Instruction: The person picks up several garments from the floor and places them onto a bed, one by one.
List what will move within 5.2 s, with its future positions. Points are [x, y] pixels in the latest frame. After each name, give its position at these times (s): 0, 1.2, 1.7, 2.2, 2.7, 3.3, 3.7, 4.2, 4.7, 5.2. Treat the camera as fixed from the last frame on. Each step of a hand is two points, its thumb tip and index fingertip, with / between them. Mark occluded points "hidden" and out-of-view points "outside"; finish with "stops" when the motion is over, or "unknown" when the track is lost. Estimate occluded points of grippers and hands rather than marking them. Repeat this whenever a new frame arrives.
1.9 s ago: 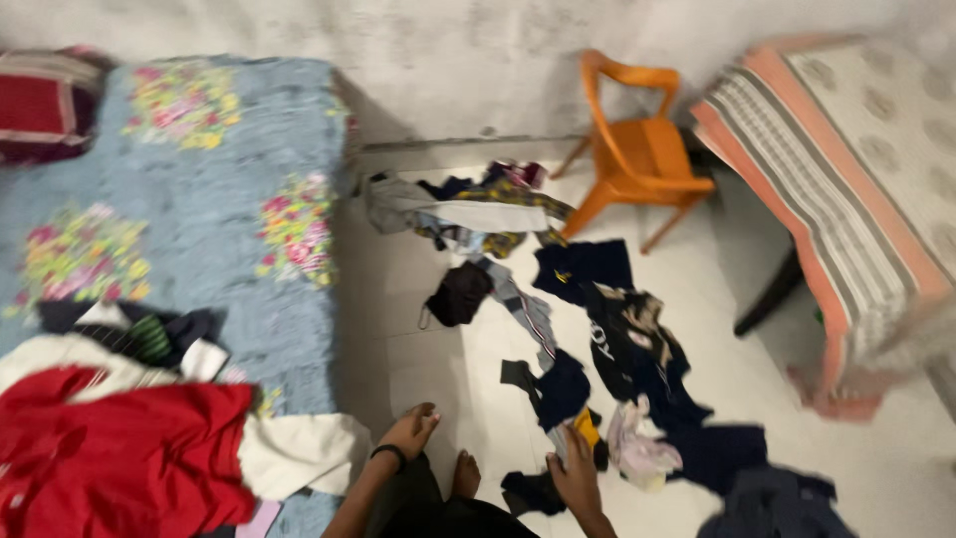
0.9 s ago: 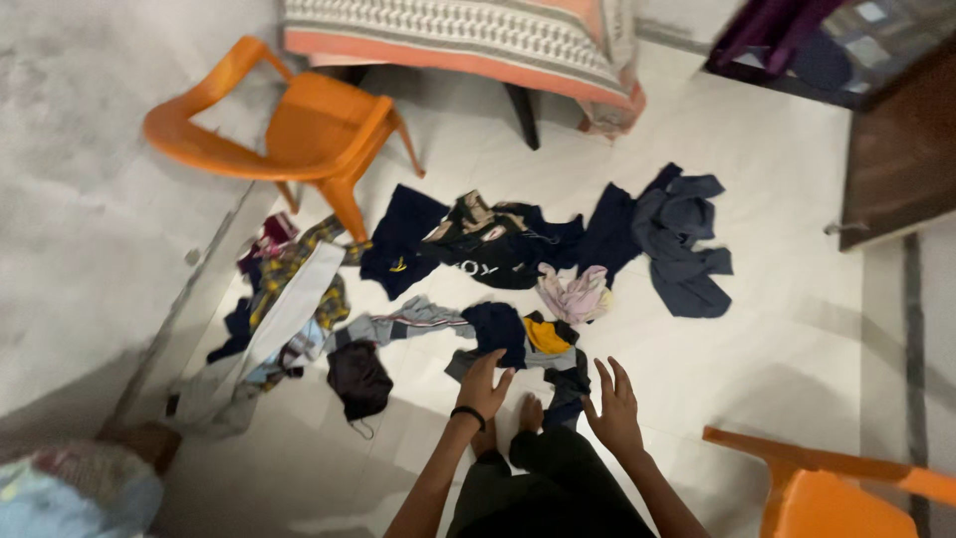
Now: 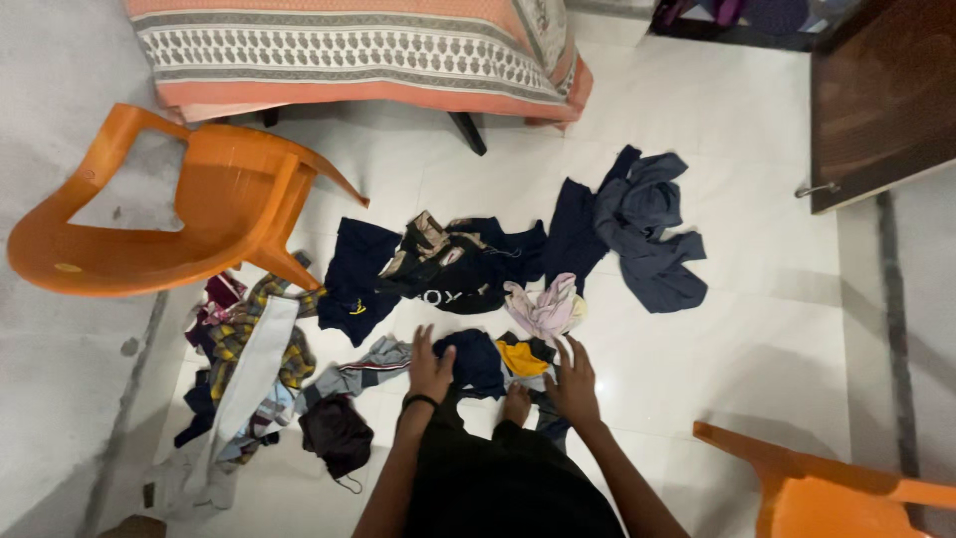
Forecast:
dark cloth with beige square pattern: [433, 248] [433, 248] [433, 248] [492, 175] [528, 214] [587, 299] [626, 299] [701, 359] [741, 401] [695, 451]
left hand: [452, 348]/[428, 325] [477, 196]/[471, 172] [486, 167]/[480, 140] [473, 159]/[473, 153] [475, 187]/[473, 187] [573, 298]/[570, 271] [611, 313]/[612, 291] [703, 285]/[687, 288] [778, 290]/[784, 283] [797, 352]/[795, 355]
right hand: [547, 378]/[559, 341] [538, 186]/[545, 157] [523, 155]/[525, 127] [524, 155]/[520, 150] [597, 184]/[597, 179] [613, 256]/[609, 238] [710, 300]/[716, 286] [805, 416]/[812, 410] [859, 484]/[871, 483] outside

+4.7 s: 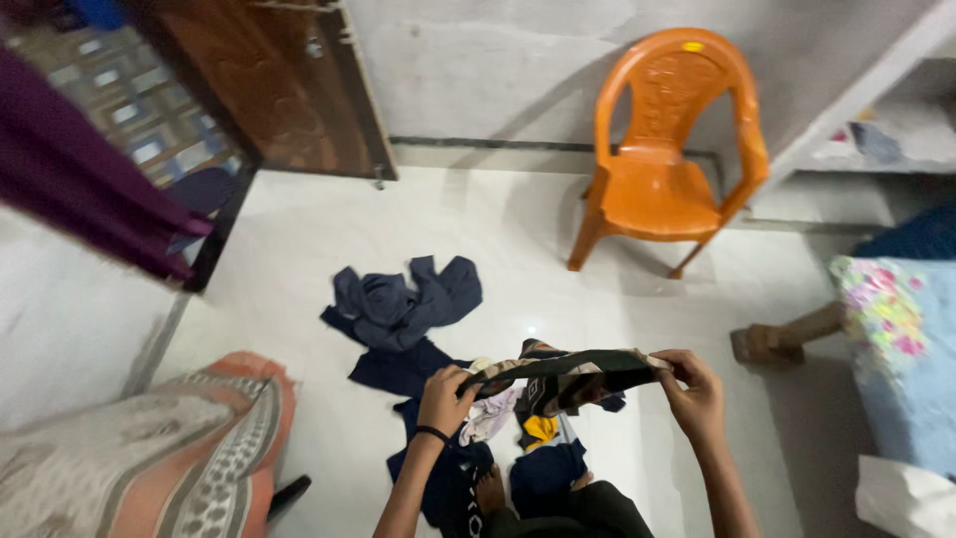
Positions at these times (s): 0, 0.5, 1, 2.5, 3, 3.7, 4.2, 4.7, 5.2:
dark cloth with beige square pattern: [568, 377] [626, 408] [734, 473] outside outside outside stops
left hand: [481, 384]/[474, 376] [527, 345]/[528, 343] [704, 388]/[717, 361] outside outside outside outside outside outside
right hand: [661, 366]/[658, 357] [734, 448]/[740, 441] outside outside outside outside outside outside outside

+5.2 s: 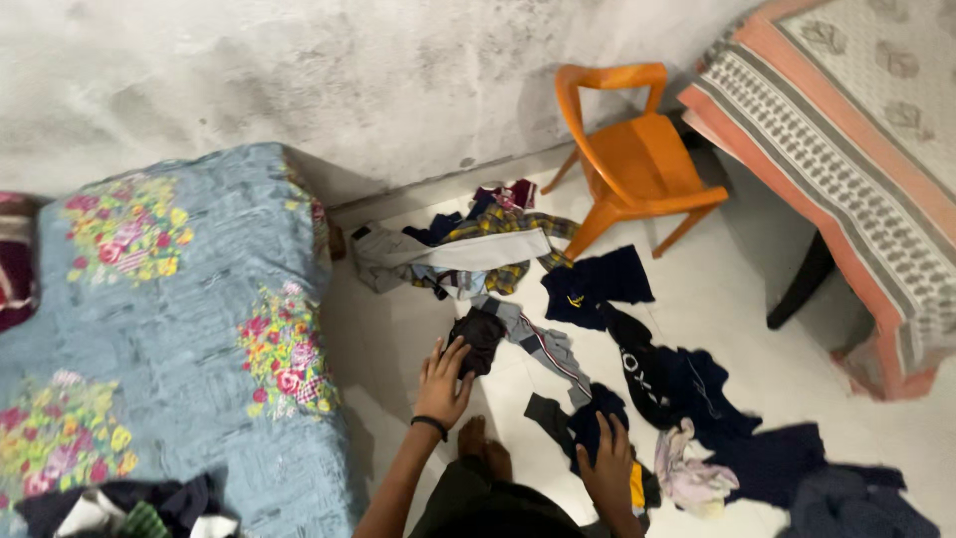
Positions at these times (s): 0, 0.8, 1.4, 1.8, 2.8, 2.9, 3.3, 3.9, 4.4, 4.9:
off-white trousers: [441, 254] [441, 254] [441, 254] [441, 254] [454, 244] [450, 238] [462, 235] [503, 207] [488, 201] [419, 297]
left hand: [470, 375]/[465, 346] [451, 319]/[440, 284] [452, 276]/[443, 246] [443, 253]/[438, 227] [419, 219]/[419, 221] [418, 212]/[418, 213] [454, 208]/[456, 201] [524, 203]/[481, 203] [465, 221]/[446, 216] [419, 348]/[392, 355]
right hand: [577, 447]/[600, 413] [537, 300]/[549, 270] [523, 261]/[525, 230] [510, 246]/[509, 221] [475, 213]/[469, 197] [477, 216]/[471, 208] [473, 214]/[470, 189] [534, 162]/[516, 145] [529, 128]/[511, 106] [456, 211]/[433, 203]

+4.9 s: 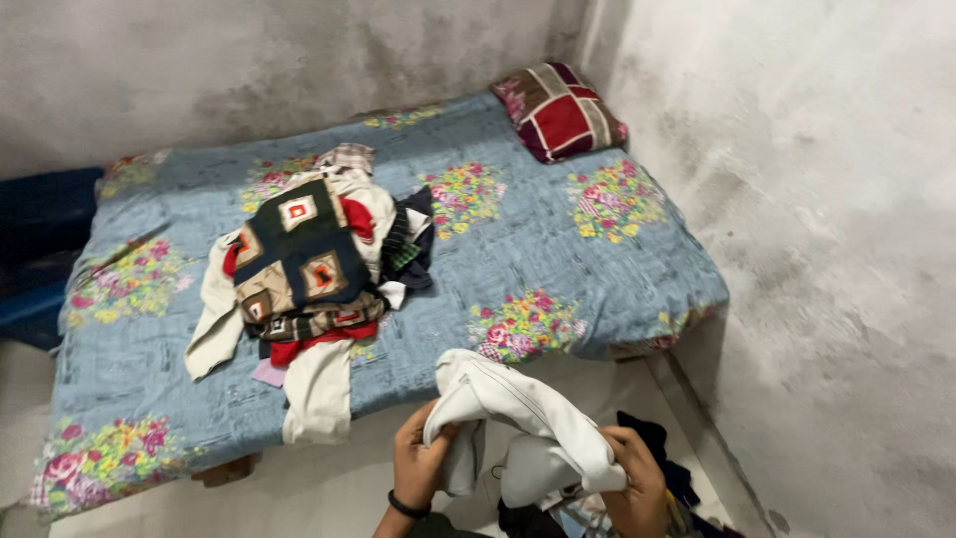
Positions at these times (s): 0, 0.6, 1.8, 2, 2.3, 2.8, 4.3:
dark cloth with beige square pattern: [303, 262] [303, 262] [303, 262] [303, 262] [255, 252] [204, 116] hidden
off-white trousers: [523, 418] [340, 316] [313, 243] [313, 243] [317, 235] [256, 90] [255, 121]
bunch of red, white and mixed clothes: [332, 262] [332, 262] [332, 262] [338, 249] [335, 246] [277, 154] [237, 154]
left hand: [454, 425]/[450, 400] [234, 329]/[233, 308] [254, 292]/[234, 307] [268, 281]/[257, 302] [293, 263]/[301, 284] [235, 127]/[214, 118] [309, 296]/[310, 287]
right hand: [588, 460]/[595, 433] [359, 338]/[368, 314] [367, 236]/[391, 240] [367, 239]/[389, 252] [349, 237]/[360, 251] [301, 121]/[314, 113] [399, 300]/[407, 289]

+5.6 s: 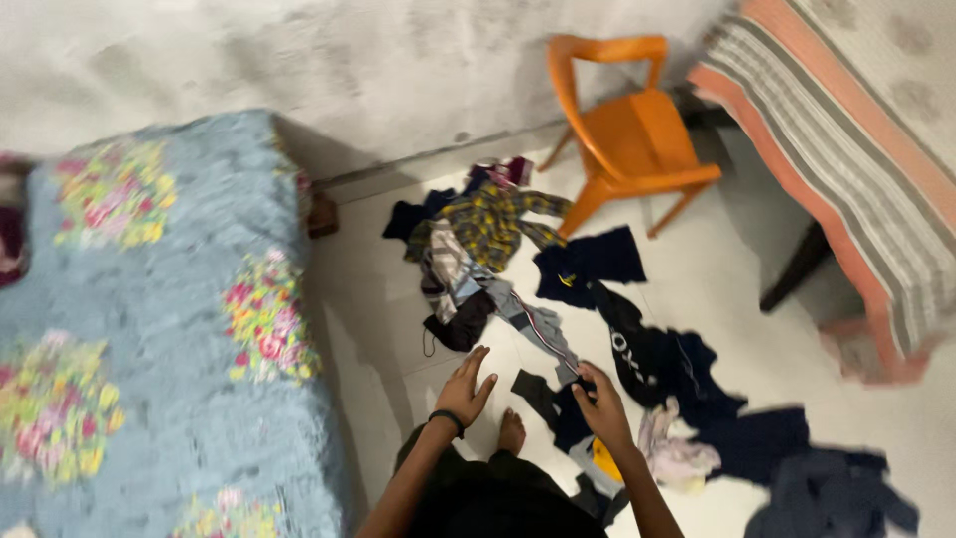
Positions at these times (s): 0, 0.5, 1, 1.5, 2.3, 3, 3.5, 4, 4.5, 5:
black garment with white lettering: [630, 347] [630, 347] [630, 347] [630, 347] [630, 347] [630, 347] [735, 273] [659, 297] [796, 349] [804, 516]
left hand: [493, 377]/[485, 349] [502, 302]/[506, 277] [589, 276]/[596, 258] [626, 272]/[635, 259] [665, 256]/[681, 246] [654, 273]/[674, 248] [685, 271]/[690, 263] [645, 274]/[647, 266] [730, 319]/[731, 314] [834, 469]/[840, 468]
right hand: [573, 387]/[582, 365] [582, 341]/[603, 325] [647, 327]/[670, 324] [694, 327]/[713, 325] [693, 320]/[712, 322] [711, 316]/[732, 297] [712, 323]/[717, 319] [641, 355]/[646, 357] [713, 416]/[710, 429] outside

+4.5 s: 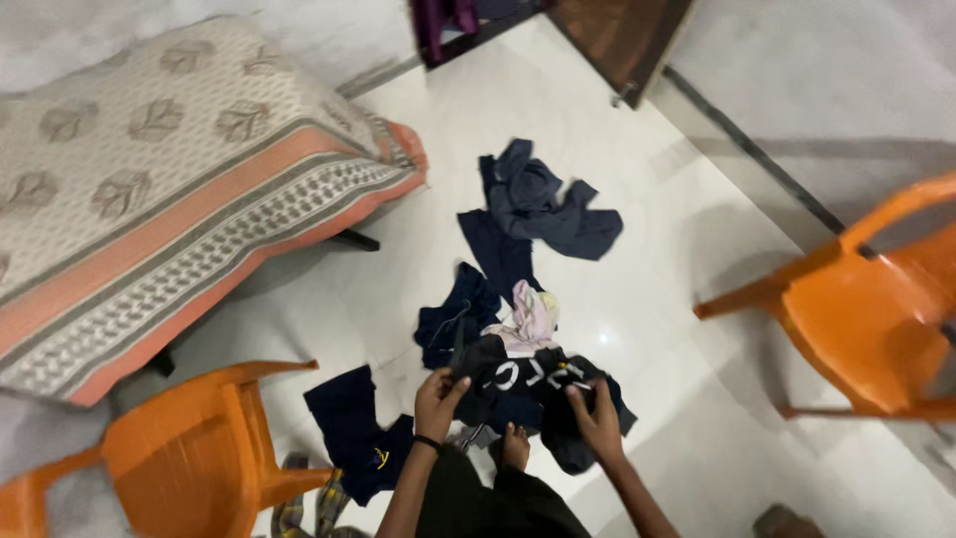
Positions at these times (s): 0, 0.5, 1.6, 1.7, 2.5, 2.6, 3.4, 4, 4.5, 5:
black garment with white lettering: [523, 380] [631, 384] [718, 475] [733, 499] outside outside outside outside outside outside
left hand: [467, 380]/[458, 374] [608, 319]/[598, 306] [789, 382]/[821, 393] [832, 405]/[869, 422] outside outside outside outside outside outside
right hand: [574, 392]/[584, 387] [763, 449]/[774, 432] outside outside outside outside outside outside outside outside

